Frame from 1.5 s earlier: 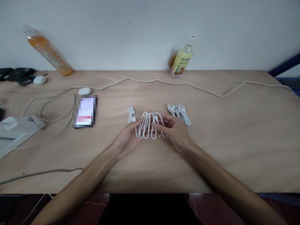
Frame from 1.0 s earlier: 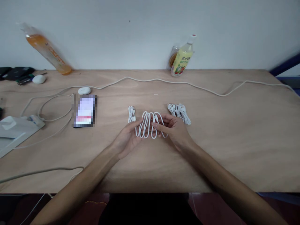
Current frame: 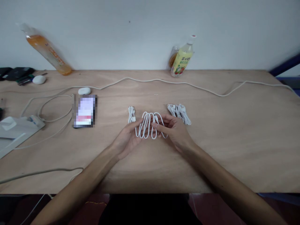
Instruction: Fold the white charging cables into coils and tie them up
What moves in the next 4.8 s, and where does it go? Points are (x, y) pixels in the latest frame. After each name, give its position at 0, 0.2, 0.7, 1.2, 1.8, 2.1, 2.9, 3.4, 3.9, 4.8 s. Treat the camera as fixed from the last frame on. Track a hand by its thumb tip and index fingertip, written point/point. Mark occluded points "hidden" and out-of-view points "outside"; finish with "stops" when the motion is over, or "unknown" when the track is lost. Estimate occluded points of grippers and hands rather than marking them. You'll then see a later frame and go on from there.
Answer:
left hand: (146, 118)/(155, 121) (146, 118)/(155, 120) (146, 118)/(155, 121) (146, 117)/(155, 120) (142, 114)/(154, 115) (141, 113)/(152, 114) (145, 114)/(155, 112) stops

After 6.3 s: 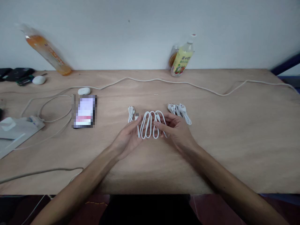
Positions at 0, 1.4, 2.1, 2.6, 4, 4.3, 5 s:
left hand: (144, 114)/(156, 116) (155, 126)/(157, 118) (152, 124)/(156, 122) (153, 124)/(156, 122) (154, 124)/(156, 122) (154, 124)/(156, 121) (149, 122)/(154, 113)

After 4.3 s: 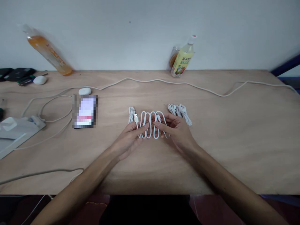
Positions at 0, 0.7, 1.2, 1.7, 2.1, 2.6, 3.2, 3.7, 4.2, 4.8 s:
left hand: (155, 124)/(157, 122) (150, 122)/(155, 114) (147, 119)/(149, 108) (150, 120)/(151, 109) (153, 122)/(153, 111) (147, 118)/(150, 107) (149, 120)/(153, 110) (150, 120)/(154, 110) (151, 121)/(156, 114) (152, 122)/(158, 119)
right hand: (153, 123)/(152, 117) (154, 119)/(151, 119) (155, 120)/(158, 114) (157, 120)/(157, 119) (156, 120)/(158, 120) (157, 118)/(161, 123) (156, 117)/(160, 122) (158, 115)/(160, 121) (157, 117)/(160, 121) (157, 118)/(161, 122)

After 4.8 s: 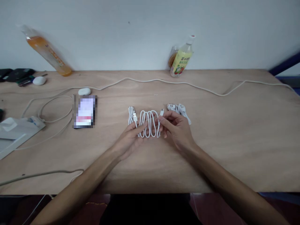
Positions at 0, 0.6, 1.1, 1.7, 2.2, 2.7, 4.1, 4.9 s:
right hand: (156, 117)/(160, 121) (155, 117)/(159, 122) (155, 117)/(159, 121) (154, 117)/(159, 121) (154, 118)/(159, 121) (154, 118)/(158, 121) (151, 124)/(158, 121) (152, 122)/(157, 122)

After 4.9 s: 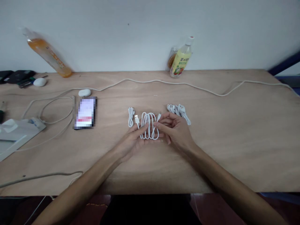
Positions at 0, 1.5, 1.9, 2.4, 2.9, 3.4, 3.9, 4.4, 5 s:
left hand: (151, 123)/(158, 119) (144, 116)/(152, 109) (143, 115)/(152, 109) (141, 116)/(154, 111) stops
right hand: (152, 123)/(157, 122) (159, 114)/(164, 117) stops

